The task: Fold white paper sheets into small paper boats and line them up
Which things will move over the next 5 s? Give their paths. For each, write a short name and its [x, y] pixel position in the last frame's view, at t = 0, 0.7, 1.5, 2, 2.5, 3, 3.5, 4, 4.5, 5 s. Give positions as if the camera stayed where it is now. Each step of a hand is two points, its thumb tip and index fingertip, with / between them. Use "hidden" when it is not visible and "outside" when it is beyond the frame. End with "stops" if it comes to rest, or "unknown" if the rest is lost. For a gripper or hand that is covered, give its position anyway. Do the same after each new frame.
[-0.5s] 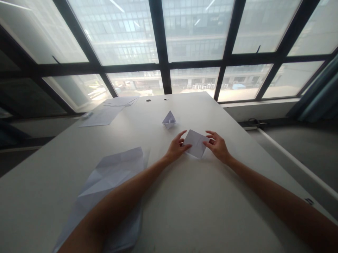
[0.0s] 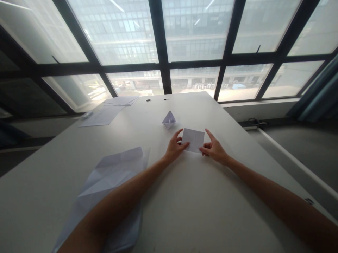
white folded paper boat: [193, 141] [199, 146] [197, 148] [197, 149] [198, 150] [197, 148] [198, 151] [197, 149] [199, 145] [197, 143]
left hand: [190, 142]/[183, 129] [196, 154]/[199, 145] [190, 144]/[191, 145] [188, 145]/[188, 139] [198, 155]/[198, 142] [196, 154]/[193, 141] [191, 150]/[194, 141] [191, 149]/[195, 139] [192, 143]/[192, 136] [189, 139]/[187, 131]
right hand: [200, 148]/[207, 130] [209, 147]/[199, 143] [205, 143]/[202, 142] [206, 144]/[204, 142] [198, 152]/[194, 142] [202, 146]/[199, 143] [202, 148]/[198, 143] [202, 148]/[199, 137] [205, 140]/[205, 135] [205, 140]/[205, 134]

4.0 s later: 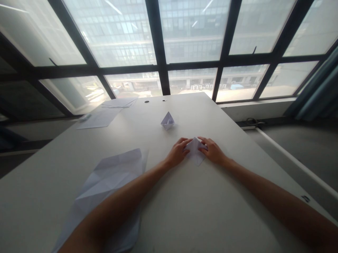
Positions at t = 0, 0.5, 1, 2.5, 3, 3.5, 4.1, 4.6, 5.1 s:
white folded paper boat: [196, 149] [197, 146] [196, 144] [195, 143] [194, 142] [195, 141] [194, 147] [192, 148] [192, 145]
left hand: [189, 149]/[193, 139] [190, 143]/[191, 136] [188, 140]/[186, 132] [189, 145]/[188, 134] [188, 144]/[187, 135] [188, 142]/[190, 141] [192, 154]/[195, 145] [194, 156]/[193, 142] [194, 153]/[188, 141]
right hand: [200, 148]/[197, 138] [203, 141]/[204, 135] [203, 140]/[203, 134] [204, 140]/[203, 139] [201, 144]/[200, 134] [204, 142]/[201, 141] [202, 151]/[197, 151] [193, 158]/[190, 144] [195, 153]/[194, 142]

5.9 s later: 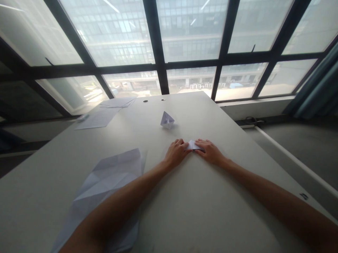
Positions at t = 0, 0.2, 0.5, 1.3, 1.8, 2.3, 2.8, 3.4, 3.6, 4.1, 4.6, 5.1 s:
left hand: [191, 150]/[189, 147] [191, 148]/[190, 146] [190, 146]/[190, 138] [189, 147]/[192, 142] [189, 146]/[192, 142] [186, 145]/[190, 143] [192, 150]/[195, 143] [192, 152]/[193, 141] [191, 151]/[193, 142] [195, 155]/[193, 141] [193, 152]/[192, 140] [192, 146]/[190, 149]
right hand: [196, 151]/[193, 144] [198, 148]/[195, 143] [200, 146]/[198, 134] [198, 145]/[194, 142] [198, 146]/[193, 143] [199, 147]/[192, 143] [197, 151]/[190, 145] [194, 154]/[191, 142] [195, 152]/[191, 143] [195, 154]/[191, 144] [196, 152]/[191, 140] [195, 152]/[194, 149]

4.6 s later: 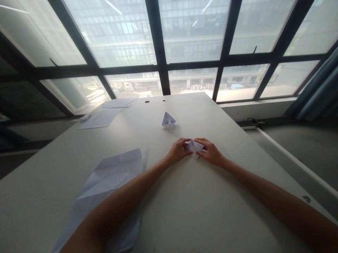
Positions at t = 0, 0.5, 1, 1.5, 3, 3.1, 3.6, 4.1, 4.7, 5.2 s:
white folded paper boat: [194, 147] [193, 148] [193, 154] [190, 154] [191, 148] [190, 146] [187, 138] [185, 139] [186, 144] [187, 148]
left hand: [194, 153]/[193, 140] [193, 147]/[191, 149] [196, 150]/[193, 154] [191, 142]/[190, 151] [188, 138]/[187, 148] [184, 136]/[187, 141] [171, 131]/[174, 131] [181, 136]/[180, 131] [190, 145]/[189, 139] [185, 138]/[187, 140]
right hand: [197, 152]/[193, 140] [196, 152]/[196, 149] [195, 150]/[201, 154] [190, 142]/[195, 148] [196, 139]/[199, 146] [198, 137]/[200, 144] [203, 134]/[203, 137] [201, 136]/[201, 138] [190, 149]/[193, 153] [188, 151]/[194, 156]

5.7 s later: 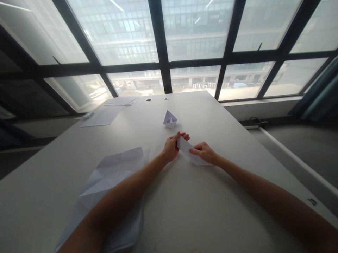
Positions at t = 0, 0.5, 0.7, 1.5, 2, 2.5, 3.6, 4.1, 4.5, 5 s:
white folded paper boat: [191, 151] [188, 141] [187, 140] [186, 141] [192, 132] [192, 138] [192, 146] [193, 145] [194, 144] [191, 125]
left hand: [180, 131]/[184, 134] [188, 137]/[190, 139] [185, 135]/[186, 136] [174, 129]/[177, 131] [192, 141]/[182, 125] [191, 142]/[186, 127] [190, 144]/[191, 145] [190, 145]/[192, 144] [190, 142]/[192, 142] [180, 135]/[180, 133]
right hand: [190, 150]/[198, 156] [189, 152]/[191, 155] [189, 152]/[192, 156] [190, 153]/[192, 156] [193, 145]/[192, 149] [192, 142]/[193, 150] [198, 145]/[199, 141] [197, 141]/[196, 138] [197, 142]/[197, 141] [192, 126]/[196, 127]

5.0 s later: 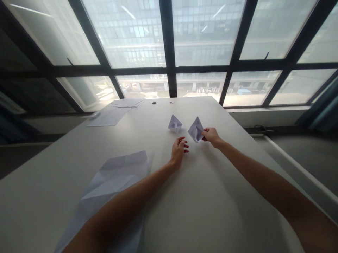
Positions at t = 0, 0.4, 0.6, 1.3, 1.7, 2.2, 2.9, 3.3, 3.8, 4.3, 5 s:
white folded paper boat: [196, 131] [191, 123] stops
creased white paper sheet: [114, 194] [114, 194] [114, 194] [114, 194] [114, 194] [114, 194] [116, 202] [112, 204] [162, 182] [199, 171] [200, 170]
left hand: [185, 141]/[185, 138] [186, 143]/[187, 139] [186, 143]/[187, 140] [187, 144]/[187, 139] [186, 144]/[187, 139] [186, 137]/[190, 135] [137, 151]/[141, 148] [131, 146]/[135, 143] [171, 138]/[176, 137] [202, 166]/[200, 154] [198, 165]/[195, 149]
right hand: [198, 132]/[201, 133] [193, 127]/[196, 125] [192, 126]/[194, 124] [193, 126]/[194, 124] [194, 123]/[196, 124] [203, 128]/[201, 130] [146, 171]/[147, 165] [141, 168]/[143, 165] [183, 153]/[184, 151] [213, 151]/[211, 146] [207, 153]/[206, 143]

